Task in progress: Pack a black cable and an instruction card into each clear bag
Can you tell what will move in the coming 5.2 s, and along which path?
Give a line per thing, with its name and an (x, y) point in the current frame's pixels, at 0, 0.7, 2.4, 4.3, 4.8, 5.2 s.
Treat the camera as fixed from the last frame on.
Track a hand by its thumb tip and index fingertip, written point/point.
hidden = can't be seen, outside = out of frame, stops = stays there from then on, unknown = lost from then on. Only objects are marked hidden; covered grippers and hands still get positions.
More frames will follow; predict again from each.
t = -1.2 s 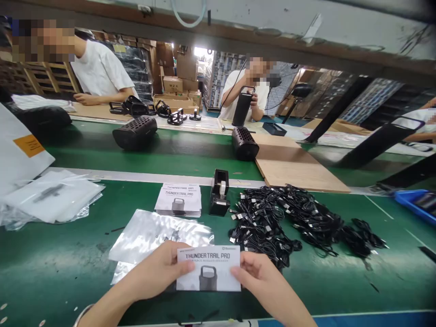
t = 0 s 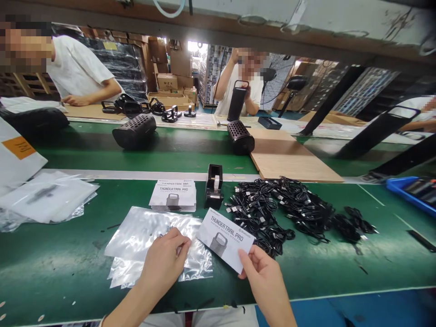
white instruction card: (225, 240) (215, 262) hidden (134, 270) (165, 248) (173, 249)
clear plastic bag: (154, 238) (148, 238) hidden outside (142, 257) (154, 254)
coiled black cable: hidden hidden (203, 252) (138, 274) (163, 261) (172, 260)
left hand: (188, 240)/(191, 251) (192, 250)/(190, 253) unknown
right hand: (239, 247)/(235, 250) (225, 268)/(225, 279) (209, 254)/(208, 256) unknown

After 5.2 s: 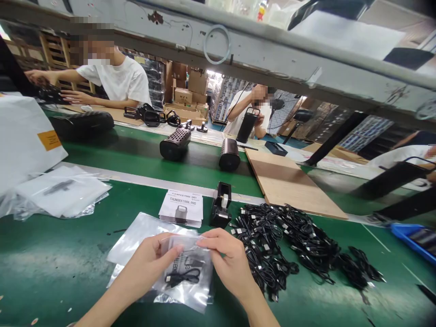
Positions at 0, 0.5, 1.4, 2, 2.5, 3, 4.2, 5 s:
white instruction card: (185, 265) (185, 263) (187, 244) hidden hidden hidden hidden hidden
clear plastic bag: (185, 268) (184, 267) (187, 247) hidden hidden hidden hidden hidden
coiled black cable: (183, 277) (181, 284) (180, 269) hidden hidden hidden hidden hidden
white instruction card: (182, 207) (182, 207) (182, 207) (182, 207) (182, 207) (182, 207) (182, 207) (166, 222)
coiled black cable: hidden hidden hidden hidden (237, 260) (240, 260) (207, 273) hidden
right hand: (212, 244)/(196, 242) (224, 215)/(222, 218) (189, 244)/(189, 265) (240, 246)/(234, 247) (243, 247)/(236, 248) (248, 249)/(237, 246) (215, 272)/(212, 272) (190, 228)/(188, 230)

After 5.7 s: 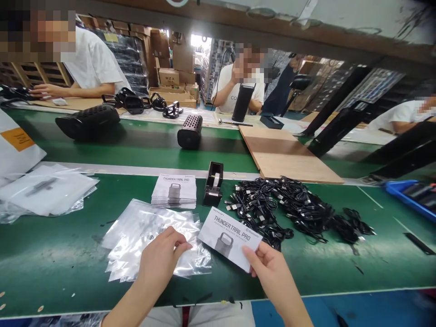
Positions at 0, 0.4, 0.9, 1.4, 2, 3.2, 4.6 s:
white instruction card: (230, 239) (222, 242) (202, 265) (161, 245) (156, 244) (188, 270) (180, 232)
clear plastic bag: (151, 233) (153, 233) (149, 234) (149, 236) (152, 235) (185, 275) (180, 234)
coiled black cable: hidden hidden (226, 233) (226, 233) (203, 236) (181, 283) (179, 242)
left hand: (187, 241)/(184, 248) (182, 242)/(182, 254) (187, 256)/(185, 252) (188, 249)/(187, 258) (184, 243)/(183, 250) (177, 239)/(182, 246) (173, 222)/(173, 220)
right hand: (243, 246)/(238, 240) (229, 253)/(225, 248) (217, 266)/(215, 278) (197, 246)/(195, 248) (212, 233)/(214, 231) (201, 266)/(205, 257) (210, 203)/(210, 210)

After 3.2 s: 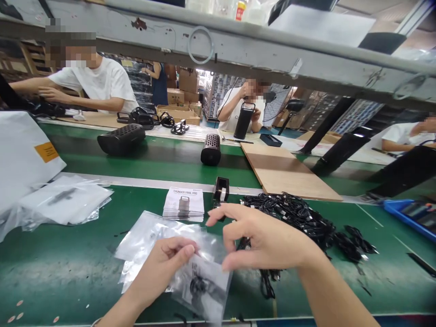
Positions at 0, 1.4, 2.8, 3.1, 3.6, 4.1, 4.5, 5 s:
white instruction card: (202, 280) (191, 243) hidden hidden hidden hidden hidden hidden
clear plastic bag: (201, 283) (192, 246) hidden hidden hidden hidden hidden hidden
coiled black cable: (200, 289) (193, 253) hidden hidden hidden hidden hidden hidden
white instruction card: (184, 202) (184, 202) (180, 199) (188, 242) (236, 256) (232, 267) (229, 284) (215, 286)
clear plastic bag: (150, 236) (150, 236) (150, 236) (150, 236) (167, 245) stops
left hand: (195, 248)/(198, 255) (188, 233)/(186, 232) (113, 256)/(133, 253) (181, 240)/(187, 236) (198, 261)/(195, 266) (198, 255)/(196, 270) (194, 259)/(195, 258) (199, 267)/(199, 269)
right hand: (222, 269)/(226, 261) (219, 216)/(219, 223) (190, 214)/(184, 214) (211, 241)/(210, 227) (253, 260)/(254, 268) (247, 273)/(250, 290) (239, 296)/(246, 308) (234, 283)/(232, 297)

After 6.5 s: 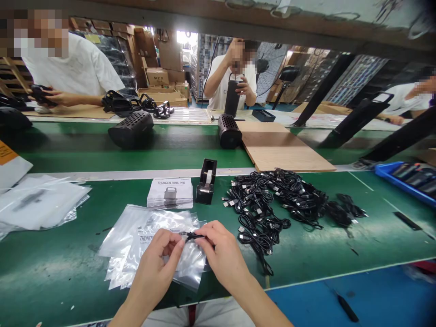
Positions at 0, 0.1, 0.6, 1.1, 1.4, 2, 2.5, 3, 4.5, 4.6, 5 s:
white instruction card: (158, 243) (156, 244) (143, 243) (182, 254) (179, 242) (191, 241) (178, 238) (169, 235) hidden hidden hidden
clear plastic bag: (151, 240) (150, 240) (156, 254) (181, 255) (181, 242) (192, 243) (179, 241) (171, 238) hidden hidden hidden
coiled black cable: (193, 237) (185, 237) (144, 263) (176, 266) (172, 253) (188, 254) (174, 255) (168, 250) hidden hidden hidden
left hand: (183, 241)/(183, 247) (182, 240)/(181, 247) (124, 246)/(139, 200) (174, 239)/(179, 242) (167, 228)/(175, 228) (183, 230)/(183, 236) (171, 233)/(173, 235) (163, 226)/(163, 222) unknown
right hand: (200, 238)/(192, 235) (193, 237)/(182, 228) (138, 256)/(150, 254) (202, 250)/(212, 248) (199, 229)/(197, 216) (216, 199)/(210, 198) (203, 189)/(201, 196) (205, 209)/(208, 219) (169, 205)/(166, 188) (168, 202)/(166, 192) (169, 195)/(167, 200)

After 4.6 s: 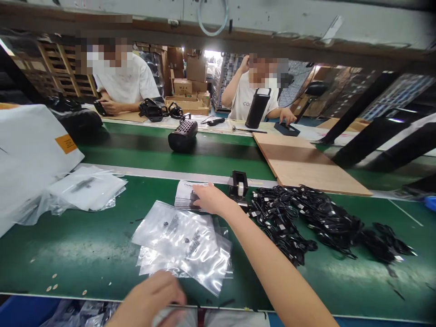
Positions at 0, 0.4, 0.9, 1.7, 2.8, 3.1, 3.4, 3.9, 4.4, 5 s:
white instruction card: (189, 194) (193, 192) (224, 245) (253, 252) (193, 244) (194, 239) (194, 239) (197, 239) (206, 238) (215, 250)
clear plastic bag: (181, 243) (181, 243) (181, 243) (189, 230) (198, 235) (198, 232) (199, 230) (198, 231) (222, 250) (217, 249)
coiled black cable: hidden hidden hidden hidden hidden (272, 235) (235, 232) (219, 241) (201, 242) (212, 255)
right hand: (194, 203)/(192, 193) (197, 196)/(194, 200) (242, 242)/(244, 252) (267, 261)/(267, 275) (225, 248)/(219, 246) (270, 242)/(256, 234) (249, 230)/(243, 225) (226, 241)/(230, 245) (198, 260)/(209, 253) (233, 244)/(232, 212)

